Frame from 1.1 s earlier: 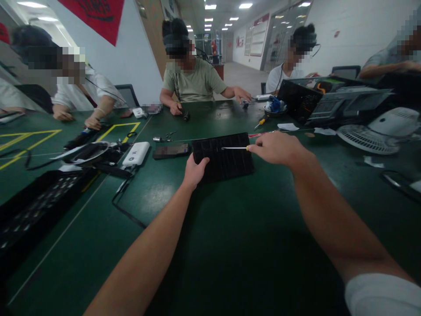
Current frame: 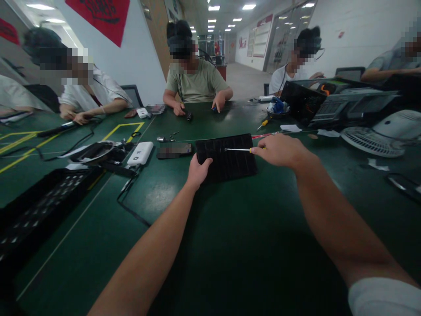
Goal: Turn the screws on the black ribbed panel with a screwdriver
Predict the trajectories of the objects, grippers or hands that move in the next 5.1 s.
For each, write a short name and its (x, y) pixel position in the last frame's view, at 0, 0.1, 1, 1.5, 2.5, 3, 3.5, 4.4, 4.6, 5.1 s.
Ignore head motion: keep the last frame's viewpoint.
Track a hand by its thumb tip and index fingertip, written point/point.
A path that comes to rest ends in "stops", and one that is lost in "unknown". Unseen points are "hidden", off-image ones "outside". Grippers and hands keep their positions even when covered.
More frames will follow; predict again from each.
yellow and black screwdriver: (251, 150) (251, 150) (333, 157) (334, 161) stops
black ribbed panel: (226, 157) (226, 157) (229, 157) (247, 156) (304, 117) (334, 144) (302, 159) (230, 193) stops
small black stand neck: hidden hidden hidden hidden (293, 143) (289, 145) (289, 145) (289, 145) (289, 145) (283, 145)
left hand: (211, 159)/(208, 153) (211, 159)/(208, 153) (213, 159)/(209, 154) (228, 176)/(228, 164) (226, 172)/(226, 164) (227, 170)/(226, 165) (222, 165)/(222, 162) (216, 164)/(213, 161) (217, 166)/(215, 163) (214, 166)/(215, 165)
right hand: (250, 149)/(257, 154) (250, 148)/(258, 155) (331, 155)/(340, 155) (231, 182)/(240, 155) (311, 149)/(312, 148) (329, 151)/(337, 145) unknown

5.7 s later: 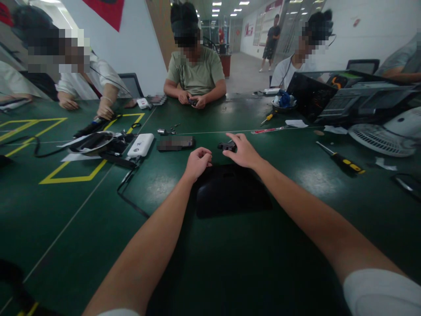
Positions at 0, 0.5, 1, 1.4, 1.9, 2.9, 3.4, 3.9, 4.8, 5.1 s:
yellow and black screwdriver: (338, 158) (338, 158) (343, 158) (349, 148) (347, 145) (334, 159) (334, 158) (333, 157) (332, 167) (332, 167)
small black stand neck: (228, 147) (223, 155) stops
right hand: (224, 153)/(225, 135) (220, 159)/(224, 142) (312, 152)/(326, 148) (316, 145)/(332, 138) (315, 141)/(330, 140) (317, 147)/(318, 148) unknown

